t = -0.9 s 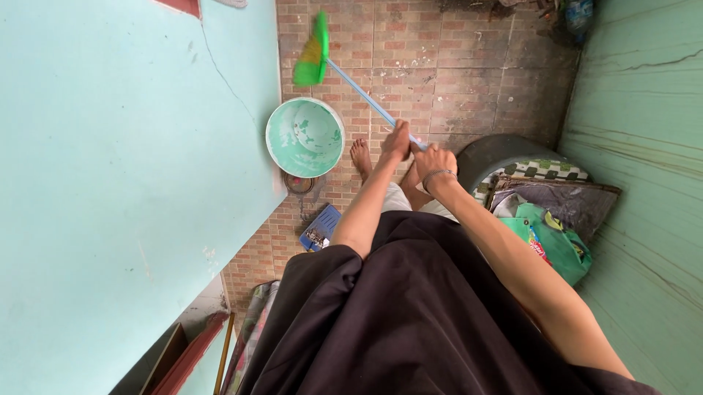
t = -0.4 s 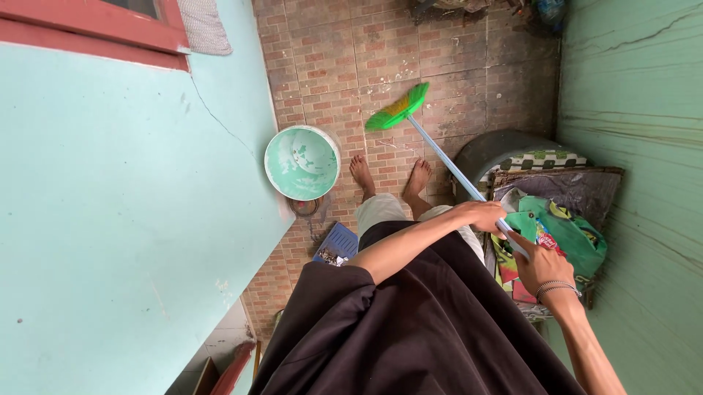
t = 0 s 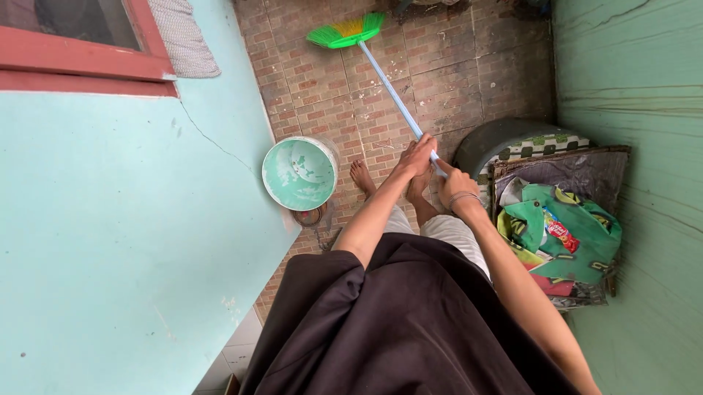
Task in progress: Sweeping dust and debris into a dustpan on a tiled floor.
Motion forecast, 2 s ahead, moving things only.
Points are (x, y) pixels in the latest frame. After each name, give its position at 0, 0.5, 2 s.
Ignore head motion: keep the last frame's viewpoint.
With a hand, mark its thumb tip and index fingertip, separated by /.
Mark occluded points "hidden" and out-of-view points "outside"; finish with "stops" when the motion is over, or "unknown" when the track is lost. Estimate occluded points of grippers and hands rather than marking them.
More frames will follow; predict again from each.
green broom with light blue handle: (389, 88) (414, 162) (445, 216)
left hand: (430, 160)/(435, 153) (453, 259)/(449, 247) (468, 277)/(456, 274)
right hand: (440, 177)/(437, 158) (460, 275)/(461, 254) (469, 306)/(468, 288)

